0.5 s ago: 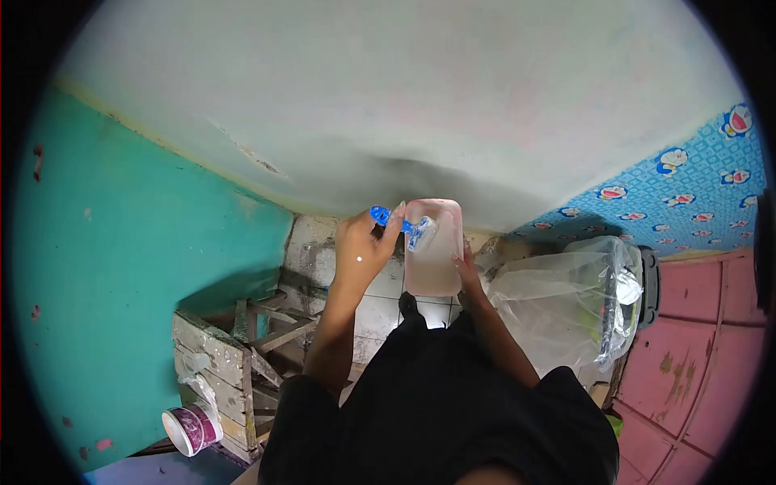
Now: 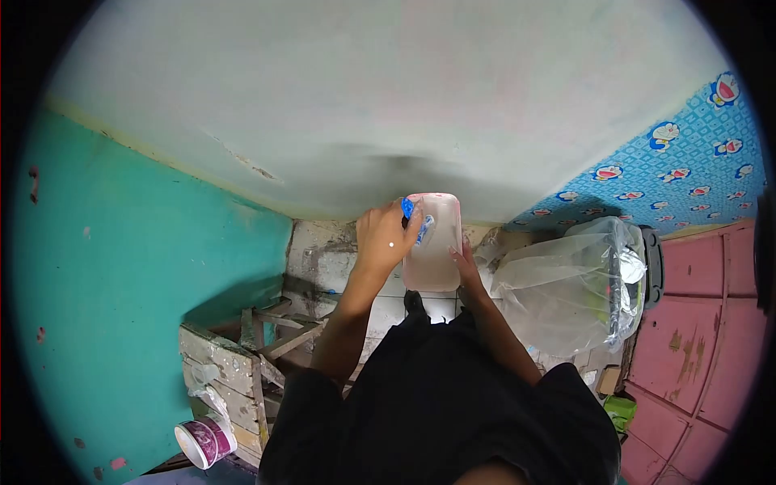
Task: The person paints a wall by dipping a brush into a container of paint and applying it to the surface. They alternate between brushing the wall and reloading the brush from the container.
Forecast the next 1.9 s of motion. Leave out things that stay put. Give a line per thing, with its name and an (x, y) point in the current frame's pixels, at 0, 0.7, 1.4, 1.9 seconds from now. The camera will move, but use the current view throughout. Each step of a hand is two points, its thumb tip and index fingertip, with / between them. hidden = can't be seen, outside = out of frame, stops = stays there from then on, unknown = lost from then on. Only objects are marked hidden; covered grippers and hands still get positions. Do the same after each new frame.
blue-handled paintbrush: (416, 221) (383, 248) (416, 256) (406, 203)
pink rectangular paint container: (433, 242) (436, 254) (477, 235) (480, 253)
left hand: (421, 207)/(405, 216) (369, 240)/(372, 256) (412, 275)/(415, 271) (407, 214)/(407, 215)
right hand: (451, 251)/(455, 230) (454, 265)/(458, 246) (490, 241)/(496, 222) (490, 260)/(497, 249)

